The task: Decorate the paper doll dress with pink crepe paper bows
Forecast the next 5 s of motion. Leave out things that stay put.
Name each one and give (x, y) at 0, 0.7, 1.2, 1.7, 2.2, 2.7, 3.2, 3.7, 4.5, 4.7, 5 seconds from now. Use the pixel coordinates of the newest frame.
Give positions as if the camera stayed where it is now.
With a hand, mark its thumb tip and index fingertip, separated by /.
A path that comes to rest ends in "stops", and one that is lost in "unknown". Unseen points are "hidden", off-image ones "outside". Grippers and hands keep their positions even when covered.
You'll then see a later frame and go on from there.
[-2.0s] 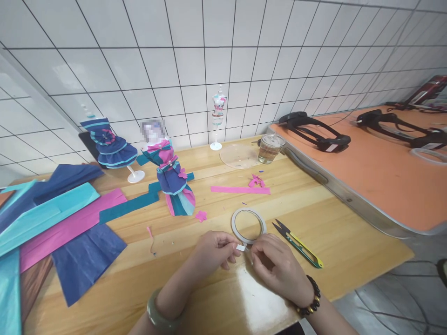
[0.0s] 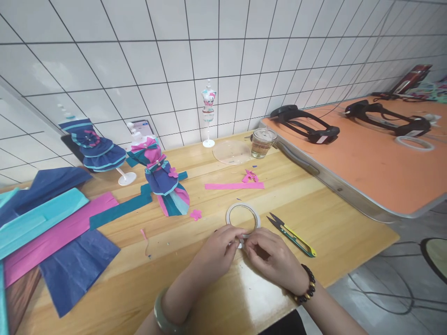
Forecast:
yellow and black thread snips: (291, 234) (291, 234) (291, 234) (289, 236) (278, 257) (257, 243) (256, 245) (257, 241) (265, 253) stops
white double-sided tape strip: (240, 245) (239, 252) (238, 253) (239, 251) (238, 256) (238, 256) (239, 254) (239, 254) (240, 244) (239, 246) (238, 249)
left hand: (236, 243)/(249, 235) (239, 248)/(246, 228) (240, 248)/(241, 220) (243, 248)/(236, 214) (239, 252)/(242, 224) (240, 252)/(238, 219) (242, 252)/(241, 219) (241, 247)/(241, 220) (240, 242)/(233, 212) (242, 243)/(232, 212) (244, 245)/(232, 210)
right hand: (250, 247)/(249, 253) (251, 247)/(245, 250) (263, 236)/(255, 230) (294, 242)/(285, 232) (270, 262)/(264, 248) (248, 243)/(244, 241) (252, 248)/(244, 241) (249, 243)/(249, 243) (261, 258)/(256, 257) stops

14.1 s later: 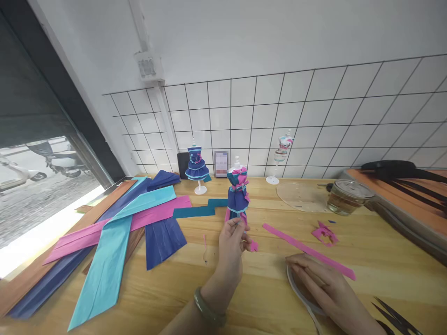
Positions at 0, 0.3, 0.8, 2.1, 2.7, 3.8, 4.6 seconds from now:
left hand: (245, 223)/(240, 223) (236, 217)/(234, 218) (237, 212)/(234, 215) (239, 206)/(226, 202) (237, 205)/(227, 200) stops
right hand: (298, 272)/(288, 267) (296, 271)/(286, 263) (292, 272)/(290, 279) (291, 268)/(284, 264) (267, 228)/(269, 230) (242, 209)/(235, 204) (241, 213)/(234, 204)

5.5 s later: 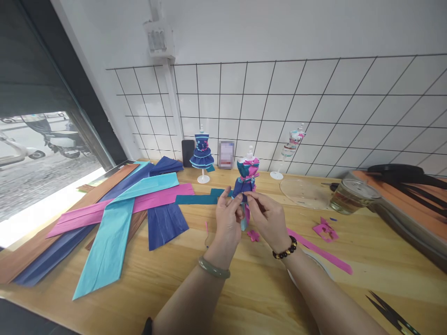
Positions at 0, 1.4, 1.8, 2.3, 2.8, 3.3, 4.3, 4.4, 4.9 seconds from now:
left hand: (241, 196)/(230, 187) (239, 196)/(231, 188) (237, 195)/(231, 189) (230, 195)/(231, 192) (227, 197)/(230, 196) (227, 196)/(230, 197) (225, 198)/(227, 200) stops
right hand: (251, 199)/(243, 197) (256, 194)/(249, 191) (274, 203)/(271, 209) (262, 233)/(261, 239) (260, 236)/(254, 234) (260, 236)/(252, 234) (257, 233)/(254, 239) (256, 233)/(253, 238) (262, 232)/(258, 241)

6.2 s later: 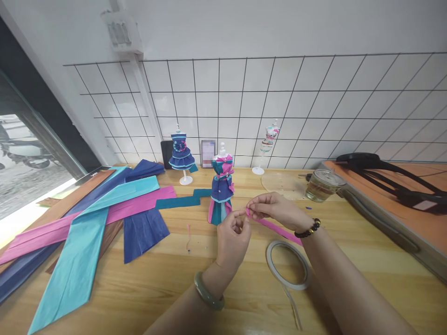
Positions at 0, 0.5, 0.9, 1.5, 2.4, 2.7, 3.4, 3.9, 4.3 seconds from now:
left hand: (248, 219)/(248, 215) (246, 219)/(247, 218) (245, 218)/(246, 217) (244, 217)/(247, 216) (245, 224)/(247, 233) (240, 218)/(242, 225) (246, 212)/(247, 215) stops
right hand: (250, 206)/(250, 213) (248, 211)/(249, 218) (249, 217)/(247, 219) (247, 219)/(242, 211) (256, 213)/(248, 204) (255, 213)/(246, 205) (254, 200)/(247, 206) (244, 209)/(242, 211) (243, 207)/(243, 209)

